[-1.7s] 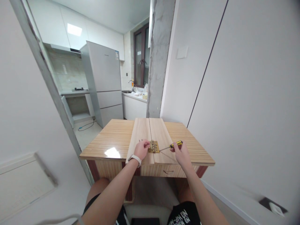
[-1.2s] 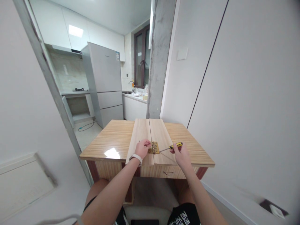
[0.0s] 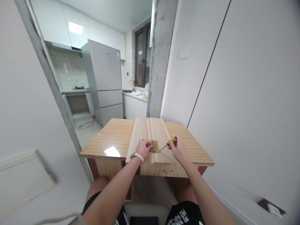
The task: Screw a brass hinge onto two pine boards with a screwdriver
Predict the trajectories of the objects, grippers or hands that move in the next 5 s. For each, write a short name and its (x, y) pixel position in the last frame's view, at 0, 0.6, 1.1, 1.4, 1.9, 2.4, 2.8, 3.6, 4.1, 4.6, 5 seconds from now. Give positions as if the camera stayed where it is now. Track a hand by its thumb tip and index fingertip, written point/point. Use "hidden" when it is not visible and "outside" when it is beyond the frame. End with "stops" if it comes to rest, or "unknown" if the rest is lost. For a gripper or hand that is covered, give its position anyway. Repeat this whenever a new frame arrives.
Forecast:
yellow and black screwdriver: (169, 144) (155, 135) (154, 133) (152, 131) stops
left hand: (151, 146)/(152, 145) (150, 147)/(151, 145) (150, 147)/(151, 145) (150, 147)/(151, 145) (150, 147)/(151, 145) (151, 145)/(151, 145) (151, 145)/(152, 144) (151, 145)/(152, 144) (154, 136)/(149, 125) (152, 130)/(155, 125) (155, 131)/(157, 128)
right hand: (170, 140)/(172, 141) (155, 133)/(156, 132) (154, 132)/(154, 131) (153, 131)/(150, 127) (148, 129)/(149, 127) (149, 129)/(148, 127) (149, 128)/(149, 127) (150, 126)/(150, 127) (151, 126)/(152, 127) (160, 133)/(160, 135) (162, 145)/(162, 146)

